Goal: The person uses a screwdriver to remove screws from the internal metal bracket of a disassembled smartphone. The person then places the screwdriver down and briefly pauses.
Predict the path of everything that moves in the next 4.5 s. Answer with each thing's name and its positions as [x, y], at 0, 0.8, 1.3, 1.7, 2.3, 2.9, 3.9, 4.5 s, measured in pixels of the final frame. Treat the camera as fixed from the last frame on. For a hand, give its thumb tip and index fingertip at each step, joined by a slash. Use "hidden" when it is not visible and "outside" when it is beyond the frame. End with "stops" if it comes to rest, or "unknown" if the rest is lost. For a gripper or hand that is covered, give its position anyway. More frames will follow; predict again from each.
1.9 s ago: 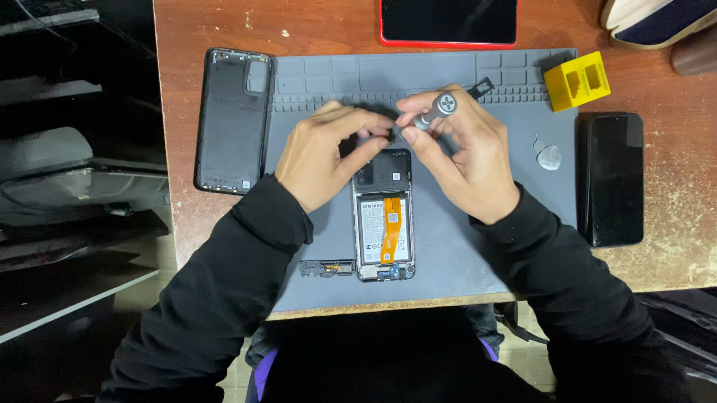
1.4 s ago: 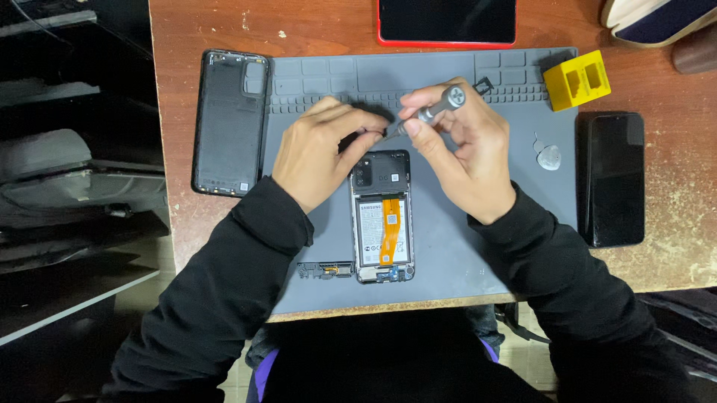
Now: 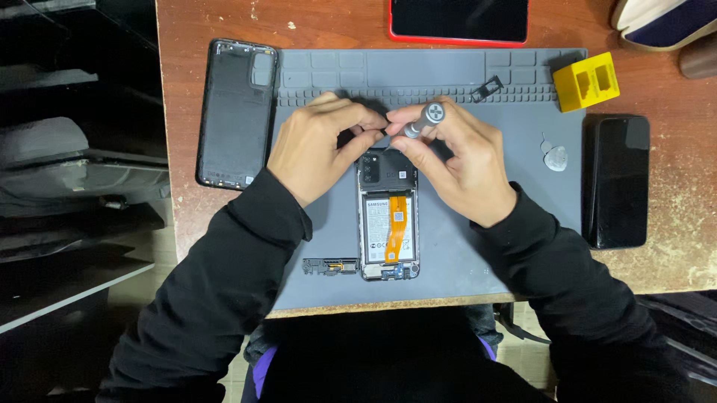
gray precision screwdriver: [416, 128] [404, 136] [407, 135] [400, 130] [406, 135] [402, 126] [404, 124] [400, 132]
right hand: [399, 134]/[395, 118] [386, 147]/[384, 134] [386, 145]/[389, 134] [392, 142]/[385, 129] [379, 159]/[377, 137] [400, 137]/[387, 127] [398, 139]/[391, 126] [385, 144]/[381, 129]

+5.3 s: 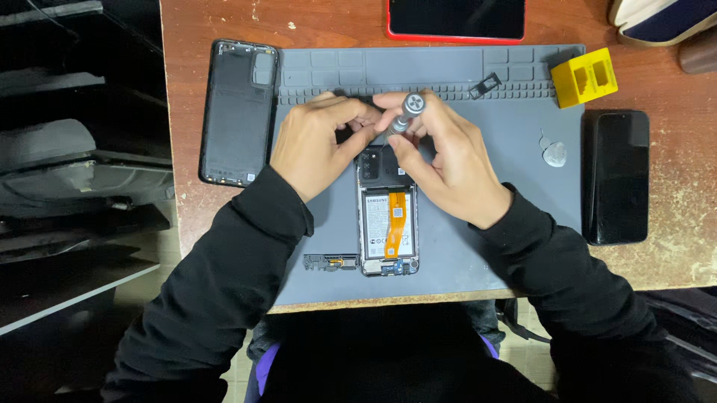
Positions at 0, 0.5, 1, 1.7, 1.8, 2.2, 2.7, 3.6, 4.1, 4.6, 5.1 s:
gray precision screwdriver: [402, 121] [396, 129] [402, 118] [416, 102] [417, 102] [416, 103] [411, 119] [384, 127] [385, 126] [385, 127] [376, 125]
left hand: [380, 124]/[375, 129] [382, 126]/[376, 126] [375, 125]/[377, 127] [381, 128]/[386, 119] [381, 124]/[381, 126] [381, 124]/[381, 127] [377, 127]/[381, 121] [355, 122]/[368, 108] [358, 120]/[366, 110] stops
right hand: [396, 135]/[391, 123] [380, 142]/[379, 126] [397, 131]/[399, 133] [407, 110]/[400, 95] [407, 110]/[400, 95] [406, 112]/[401, 98] [397, 132]/[393, 114] [371, 137]/[365, 123] [372, 135]/[364, 123] [372, 135]/[364, 124] [371, 142]/[377, 142]

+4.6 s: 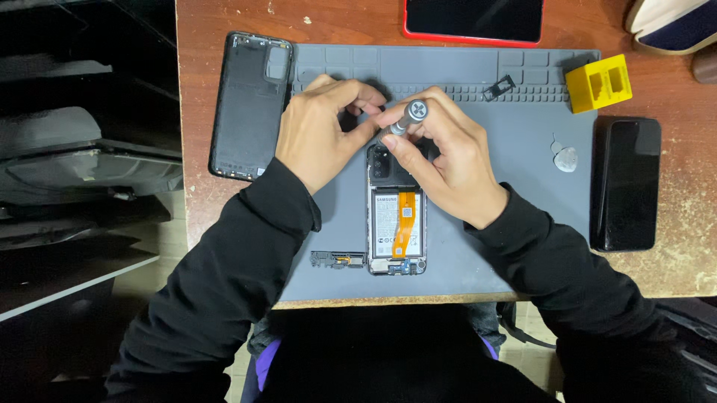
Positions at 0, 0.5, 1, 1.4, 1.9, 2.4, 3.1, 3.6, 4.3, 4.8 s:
gray precision screwdriver: [402, 125] [392, 124] [389, 128] [387, 127] [393, 126] [390, 129] [390, 128] [389, 130] [387, 126] [389, 132]
right hand: [389, 134]/[380, 122] [386, 141]/[392, 140] [381, 138]/[373, 118] [389, 139]/[381, 124] [381, 137]/[367, 120] [377, 140]/[371, 122] [378, 137]/[371, 121] [380, 139]/[371, 121] [386, 137]/[383, 130] [374, 140]/[372, 118]

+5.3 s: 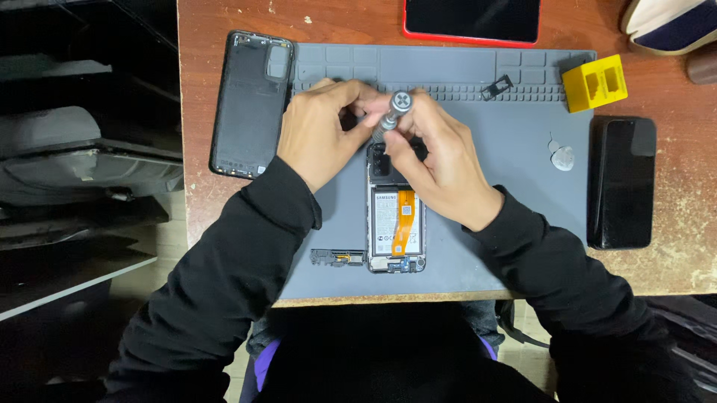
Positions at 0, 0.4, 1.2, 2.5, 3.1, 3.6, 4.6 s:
gray precision screwdriver: [391, 119] [389, 121] [391, 129] [430, 101] [439, 99] [403, 143] [395, 142]
left hand: [373, 118]/[373, 110] [375, 119]/[376, 108] [382, 119]/[378, 107] [383, 117]/[397, 113] [391, 119]/[389, 121] [376, 107]/[397, 85] [377, 117]/[383, 104]
right hand: [391, 130]/[376, 112] [382, 134]/[376, 115] [377, 136]/[373, 116] [416, 106]/[412, 88] [421, 106]/[421, 92] [383, 153]/[381, 145] [378, 152]/[376, 146]

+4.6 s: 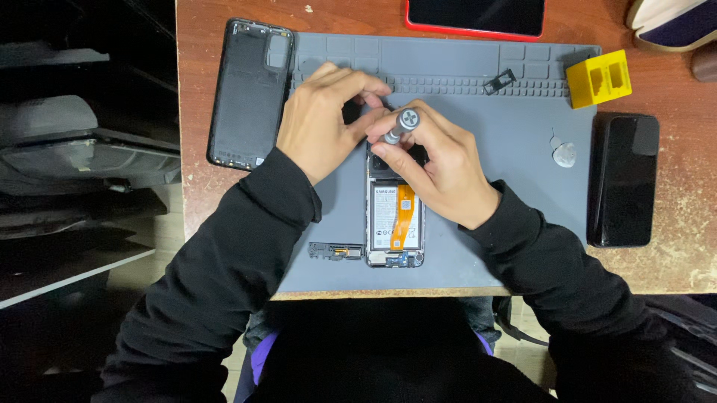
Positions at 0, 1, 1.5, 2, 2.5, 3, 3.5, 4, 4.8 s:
gray precision screwdriver: [397, 133] [383, 139] [386, 135] [388, 143] [384, 134] [381, 148] [386, 133] [388, 136] [397, 121]
left hand: [378, 108]/[384, 96] [386, 111]/[384, 102] [367, 117]/[384, 101] [390, 115]/[382, 103] [376, 116]/[385, 99] [378, 112]/[384, 102] [371, 111]/[382, 103] [380, 110]/[383, 104] [394, 109]/[385, 101]
right hand: [379, 143]/[376, 137] [374, 150]/[368, 137] [382, 148]/[369, 134] [367, 157]/[362, 138] [382, 145]/[377, 135] [363, 160]/[363, 144] [380, 145]/[375, 119] [370, 149]/[365, 133] [383, 135]/[377, 121]

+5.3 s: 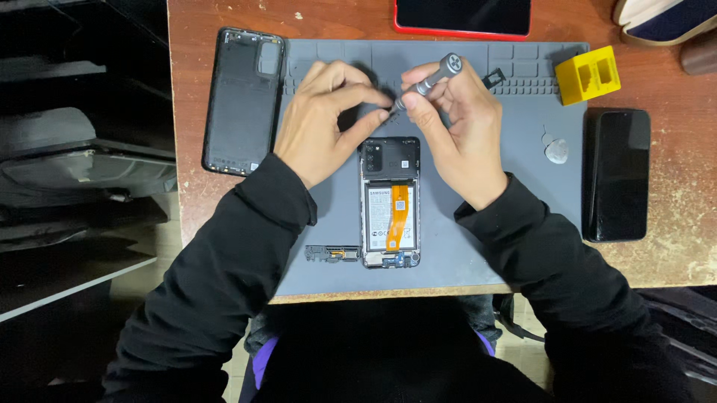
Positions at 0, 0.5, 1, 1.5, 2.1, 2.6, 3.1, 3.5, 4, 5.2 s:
gray precision screwdriver: [423, 86] [432, 98] [390, 153] [390, 153] [386, 158] [381, 167] [375, 156] [373, 163] [373, 172] [372, 159]
left hand: [386, 109]/[388, 104] [384, 112]/[386, 110] [373, 99]/[383, 100] [381, 105]/[376, 107] [382, 111]/[372, 112] stops
right hand: [409, 93]/[409, 84] [414, 106]/[414, 94] [371, 166]/[368, 153] [370, 165]/[369, 154] [374, 171]/[365, 166] [362, 184]/[359, 167] [375, 171]/[367, 148] [372, 173]/[362, 170] [356, 188]/[351, 170] [358, 187]/[366, 169]

